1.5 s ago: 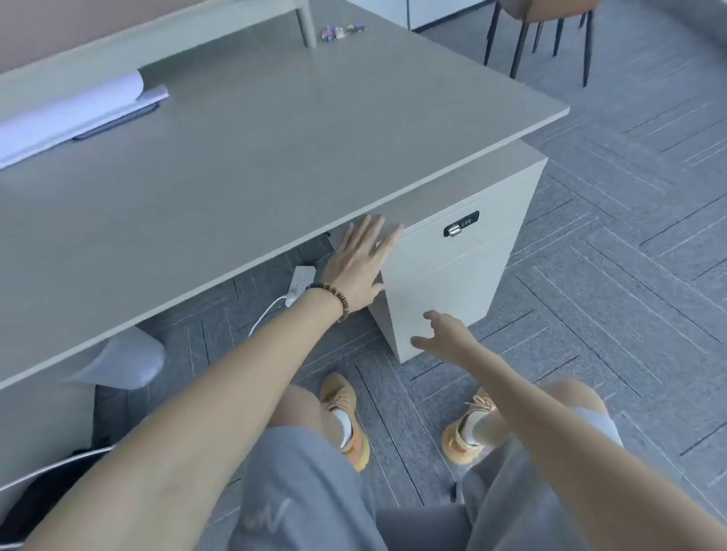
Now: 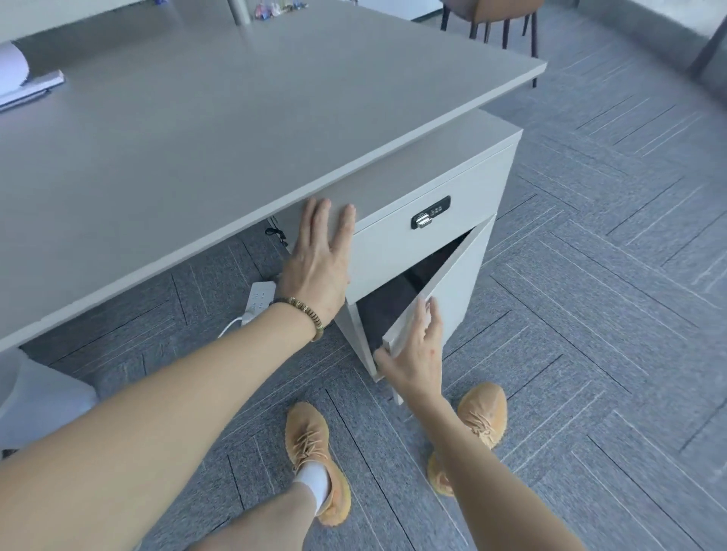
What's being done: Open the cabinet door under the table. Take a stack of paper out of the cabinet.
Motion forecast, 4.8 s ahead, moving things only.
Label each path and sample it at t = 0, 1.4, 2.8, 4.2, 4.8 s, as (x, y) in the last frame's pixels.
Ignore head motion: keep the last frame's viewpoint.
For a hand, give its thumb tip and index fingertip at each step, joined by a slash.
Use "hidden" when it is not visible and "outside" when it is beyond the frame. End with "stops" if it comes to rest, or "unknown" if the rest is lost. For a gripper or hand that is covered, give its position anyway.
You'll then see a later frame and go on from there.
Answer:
light gray cabinet door: (445, 298) (546, 300) (541, 315) stops
stack of white paper: hidden (422, 301) (396, 308) (417, 338) (480, 366)
left hand: (344, 278)/(345, 209) (416, 315)/(398, 259) (405, 342)/(370, 334) (408, 364)/(401, 364) (457, 397)/(452, 395)
right hand: (379, 347)/(422, 296) (539, 316)/(575, 282) (421, 329)/(433, 311) (447, 361)/(448, 352) (530, 405)/(528, 390)

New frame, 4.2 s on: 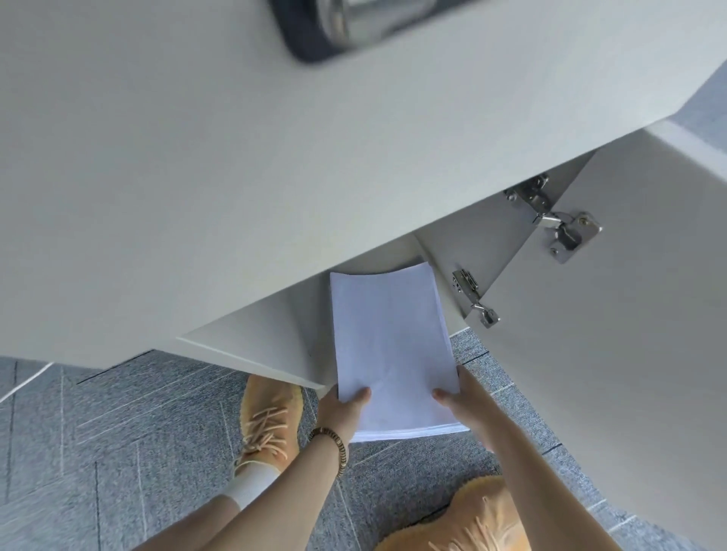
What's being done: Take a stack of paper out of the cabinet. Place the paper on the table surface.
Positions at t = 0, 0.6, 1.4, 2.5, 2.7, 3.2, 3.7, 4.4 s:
stack of white paper: (393, 350) outside hidden hidden hidden hidden hidden hidden
left hand: (369, 392)/(361, 386) outside unknown
right hand: (436, 397)/(441, 376) outside unknown

